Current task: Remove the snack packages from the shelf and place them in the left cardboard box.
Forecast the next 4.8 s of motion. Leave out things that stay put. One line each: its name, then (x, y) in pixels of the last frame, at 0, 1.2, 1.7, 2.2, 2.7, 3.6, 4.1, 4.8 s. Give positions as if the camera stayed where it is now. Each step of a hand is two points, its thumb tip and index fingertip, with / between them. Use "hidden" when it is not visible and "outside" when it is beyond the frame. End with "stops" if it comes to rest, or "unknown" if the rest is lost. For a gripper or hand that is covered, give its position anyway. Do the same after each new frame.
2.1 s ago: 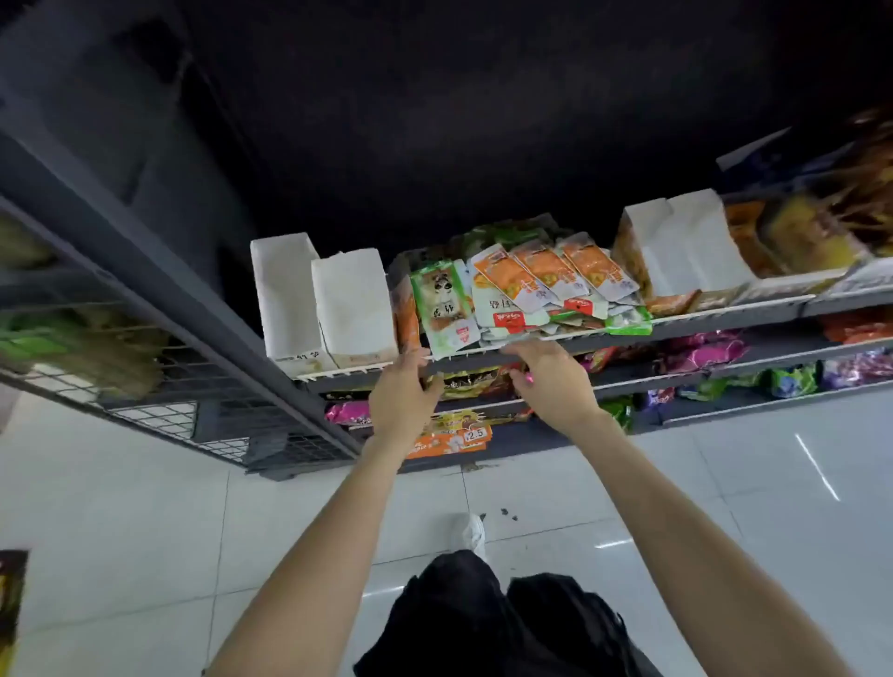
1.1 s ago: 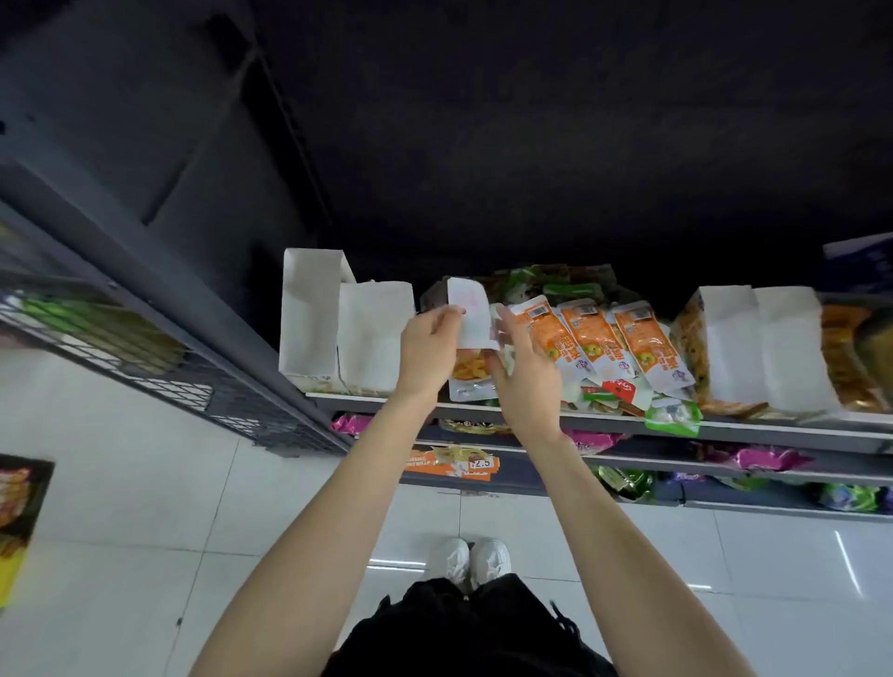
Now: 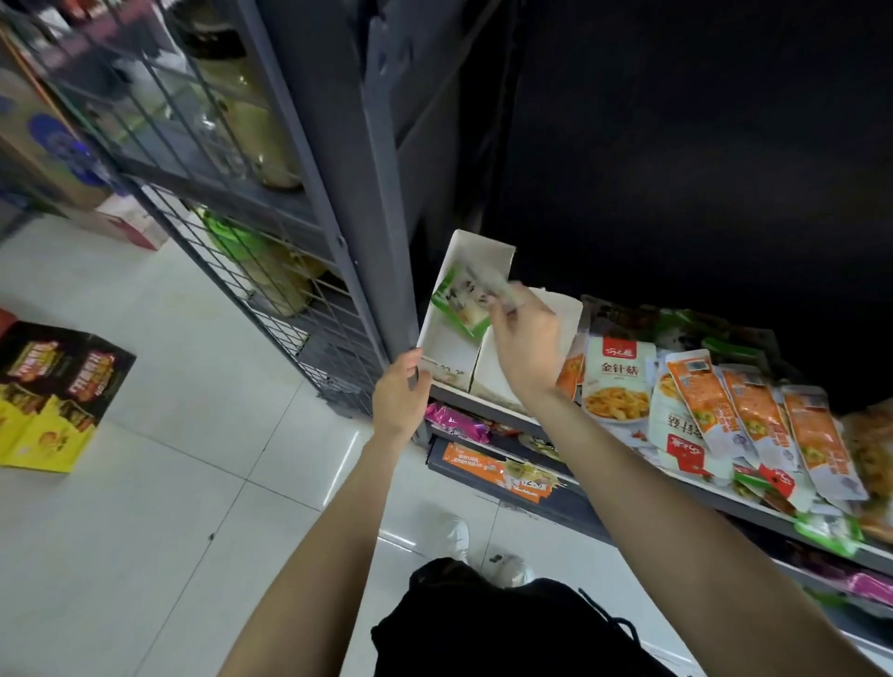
green panda snack packet: (472, 297) (439, 362) stops
orange and white snack packet: (709, 403) (709, 403) (709, 397) (820, 430) outside outside outside outside
orange and white snack packet: (759, 416) (759, 416) (759, 416) (759, 416) (759, 416) (759, 416) (772, 417) outside
left hand: (425, 368)/(421, 350) (647, 430)/(633, 403) (665, 438)/(651, 405) (810, 434)/(823, 356) outside (861, 482)/(846, 448) (759, 461)/(746, 422) outside
right hand: (496, 300)/(493, 296) (699, 453)/(695, 422) (686, 440)/(712, 406) outside/(881, 414) outside outside (799, 474)/(782, 444) outside

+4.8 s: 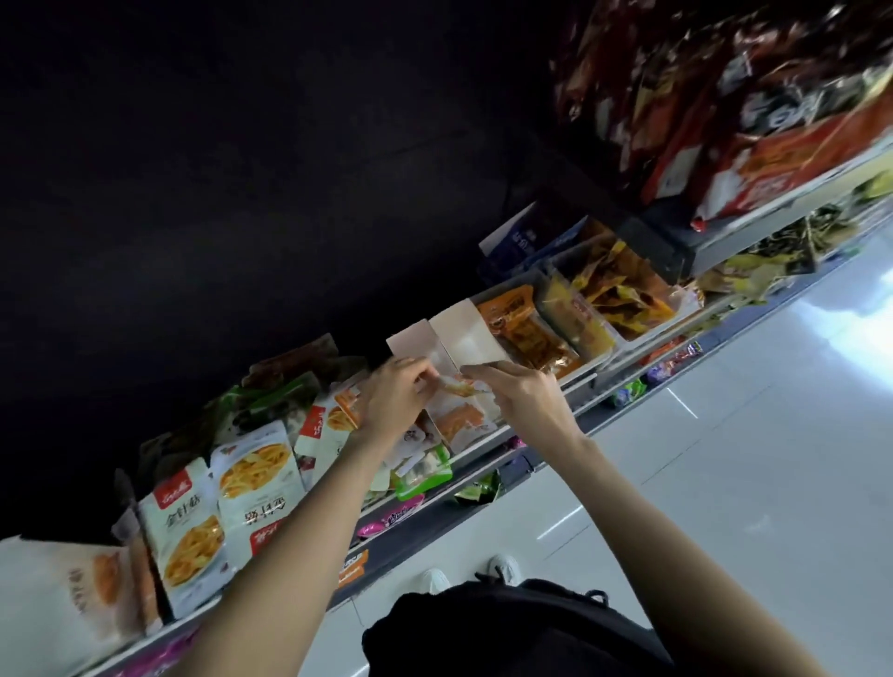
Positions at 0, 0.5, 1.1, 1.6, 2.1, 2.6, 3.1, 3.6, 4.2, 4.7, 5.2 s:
orange and white snack packet: (453, 387) (458, 429) (457, 423) (457, 423) (457, 423) hidden hidden hidden hidden hidden hidden
orange and white snack packet: (352, 402) (352, 402) (370, 412) (374, 409) (467, 381) (453, 418) (464, 414) stops
white enoki mushroom packet: (332, 440) (332, 440) (332, 440) (332, 440) (332, 440) (332, 440) (352, 439) (335, 434) outside outside outside
left hand: (443, 382)/(435, 383) (414, 426)/(425, 396) (352, 480)/(338, 447) (368, 443)/(329, 395) (454, 383)/(442, 376) (424, 416)/(436, 387) (350, 451)/(307, 434) (340, 455)/(335, 440) outside outside outside
right hand: (508, 390)/(465, 367) (485, 418)/(440, 413) (388, 470)/(361, 421) (417, 378)/(412, 376) (515, 376)/(491, 370) (477, 408)/(443, 402) (381, 454)/(372, 414) (369, 439)/(409, 383) (170, 647)/(131, 607) outside (88, 676)/(38, 673)

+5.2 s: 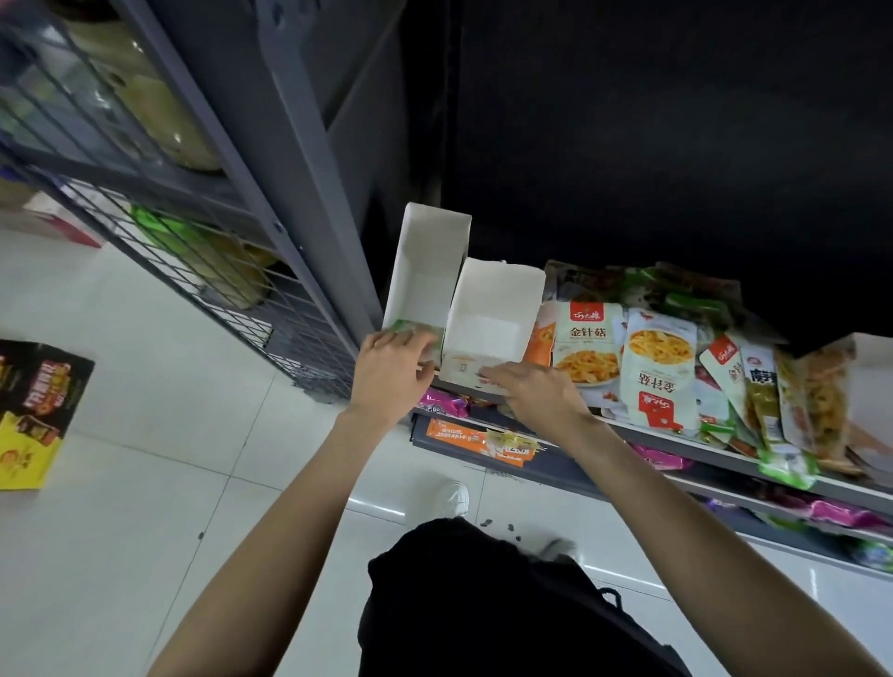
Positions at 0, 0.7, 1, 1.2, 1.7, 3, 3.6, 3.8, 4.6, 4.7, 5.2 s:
white enoki mushroom packet: (659, 370) (659, 370) (662, 375) (663, 380) (705, 366) (497, 372) (572, 386) (572, 386) (572, 386) hidden hidden
white enoki mushroom packet: hidden hidden hidden hidden (665, 392) (665, 392) (665, 392) (663, 380) (619, 372) (604, 325) (487, 344)
left hand: (425, 366)/(431, 345) (633, 394)/(604, 376) (628, 402)/(616, 381) (620, 397)/(614, 398) (684, 334)/(677, 326) (450, 390)/(467, 385) (648, 401)/(616, 384) (652, 417)/(626, 390) (600, 365)/(587, 344) (523, 355)/(521, 318) (465, 396)/(479, 385)
right hand: (507, 388)/(481, 360) (659, 404)/(705, 374) (676, 403)/(708, 384) (666, 405)/(701, 397) (693, 376)/(709, 315) (512, 361)/(500, 354) (692, 409)/(715, 392) (685, 414)/(711, 402) (653, 374)/(649, 361) (639, 341)/(634, 334) (522, 335)/(493, 321)

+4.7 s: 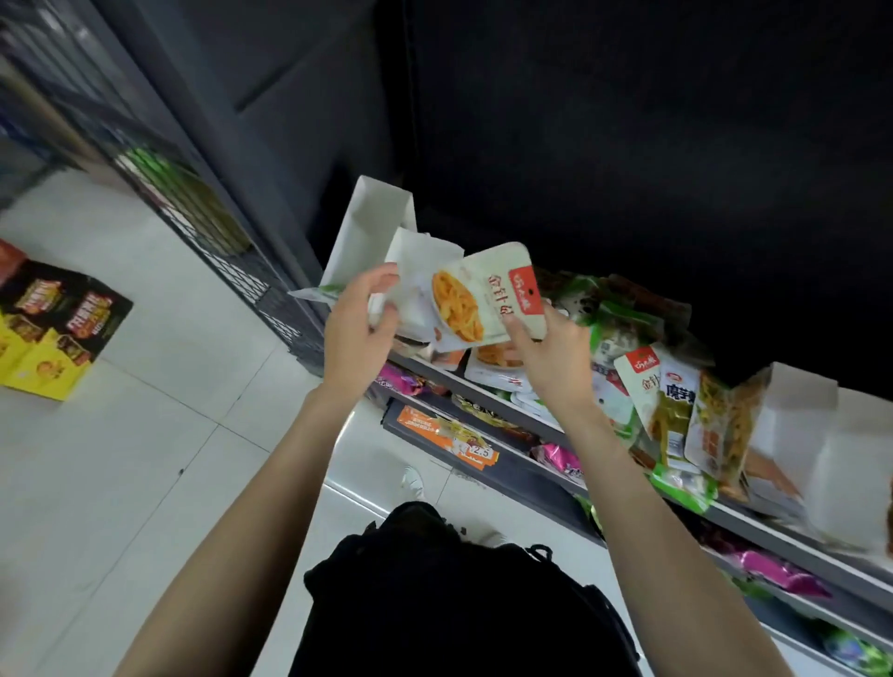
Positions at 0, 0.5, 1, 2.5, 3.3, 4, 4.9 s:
white enoki mushroom packet: (484, 296) (402, 309) (390, 323) (393, 328) hidden hidden hidden
white enoki mushroom packet: (498, 363) (498, 363) (498, 363) (416, 268) (401, 331) (390, 332) (390, 332)
olive and white konjac snack packet: hidden hidden hidden (512, 321) (512, 321) (512, 321) outside
left hand: (397, 305)/(399, 272) (370, 350)/(384, 342) (372, 333)/(378, 317) (356, 353)/(366, 330) (373, 318)/(375, 307) (519, 365)/(502, 325) (726, 427)/(727, 412)
right hand: (507, 313)/(514, 310) (433, 305)/(411, 289) (463, 315)/(463, 308) (437, 274)/(443, 269) (426, 327)/(425, 325) (566, 400)/(570, 372) outside

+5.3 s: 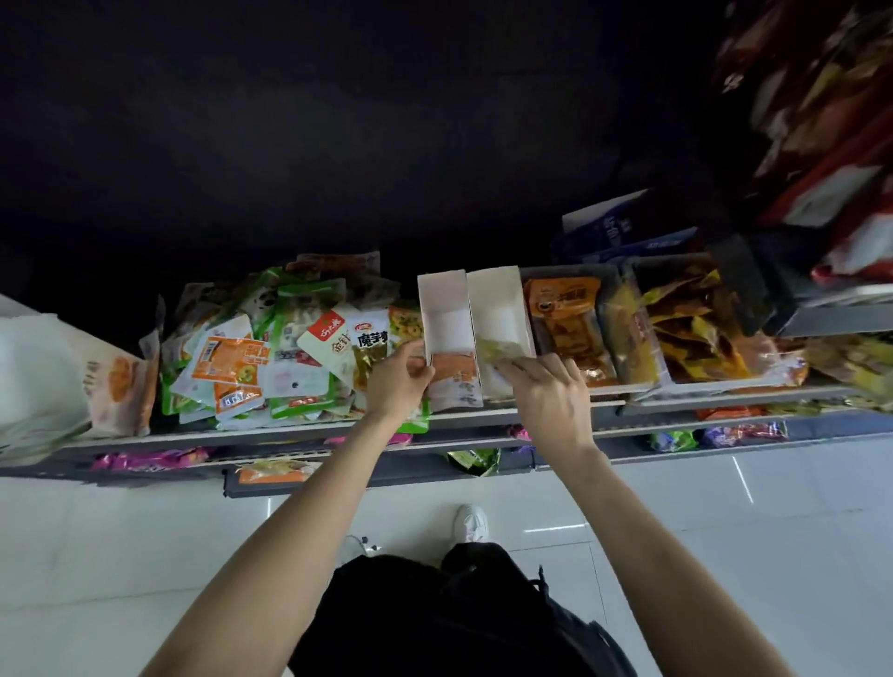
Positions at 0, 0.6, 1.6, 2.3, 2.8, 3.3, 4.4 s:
yellow-green snack packet: (406, 329) (406, 329) (447, 325) hidden hidden hidden hidden
olive and white konjac snack packet: (370, 348) (370, 348) hidden (378, 352) (384, 354) (424, 360) (501, 374)
left hand: (434, 362)/(423, 336) (383, 378)/(365, 360) (419, 325)/(412, 286) (390, 359)/(366, 330) (388, 382)/(358, 356) (391, 391)/(399, 378) (398, 381)/(370, 355)
right hand: (529, 386)/(506, 368) (469, 382)/(444, 361) (445, 321)/(445, 314) (453, 374)/(460, 368) (433, 376)/(437, 375) (450, 340)/(468, 324) (503, 389)/(488, 373)

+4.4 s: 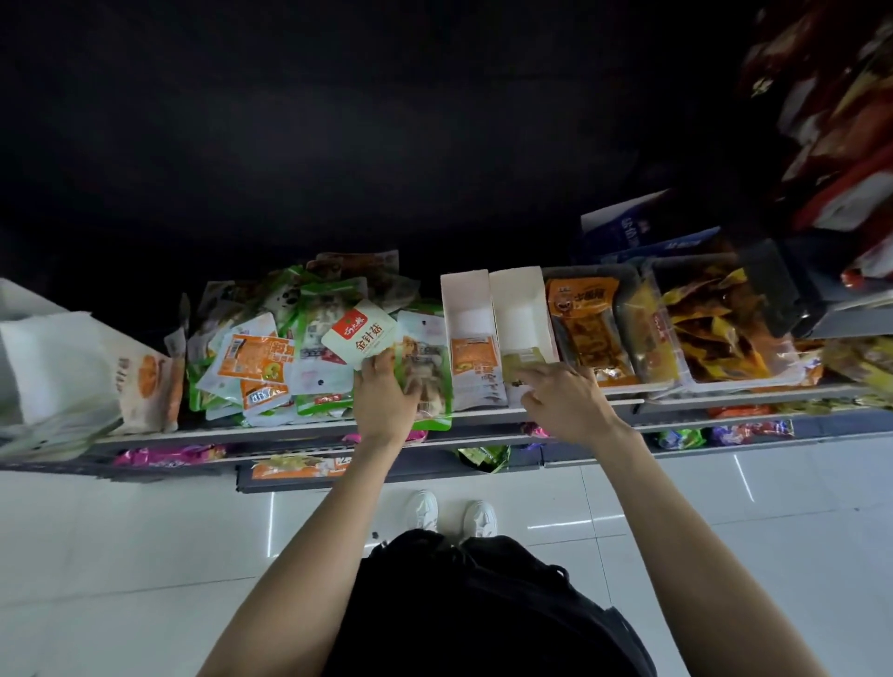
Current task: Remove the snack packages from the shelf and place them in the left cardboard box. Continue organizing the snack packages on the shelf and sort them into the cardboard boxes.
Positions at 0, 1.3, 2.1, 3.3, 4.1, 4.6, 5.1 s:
green panda snack packet: (426, 367) (295, 395) outside outside stops
orange and white snack packet: (254, 357) (254, 357) (254, 357) (238, 356) (246, 341) (194, 374) (437, 344)
left hand: (421, 379)/(393, 353) (295, 469)/(262, 412) outside (95, 396)/(85, 375) (195, 345)/(204, 329) (130, 384)/(131, 360) (351, 346)/(359, 320)
right hand: (527, 388)/(511, 372) (316, 371)/(315, 352) outside (215, 365)/(210, 353) (248, 330)/(255, 337) (189, 359)/(195, 345) (453, 349)/(453, 364)

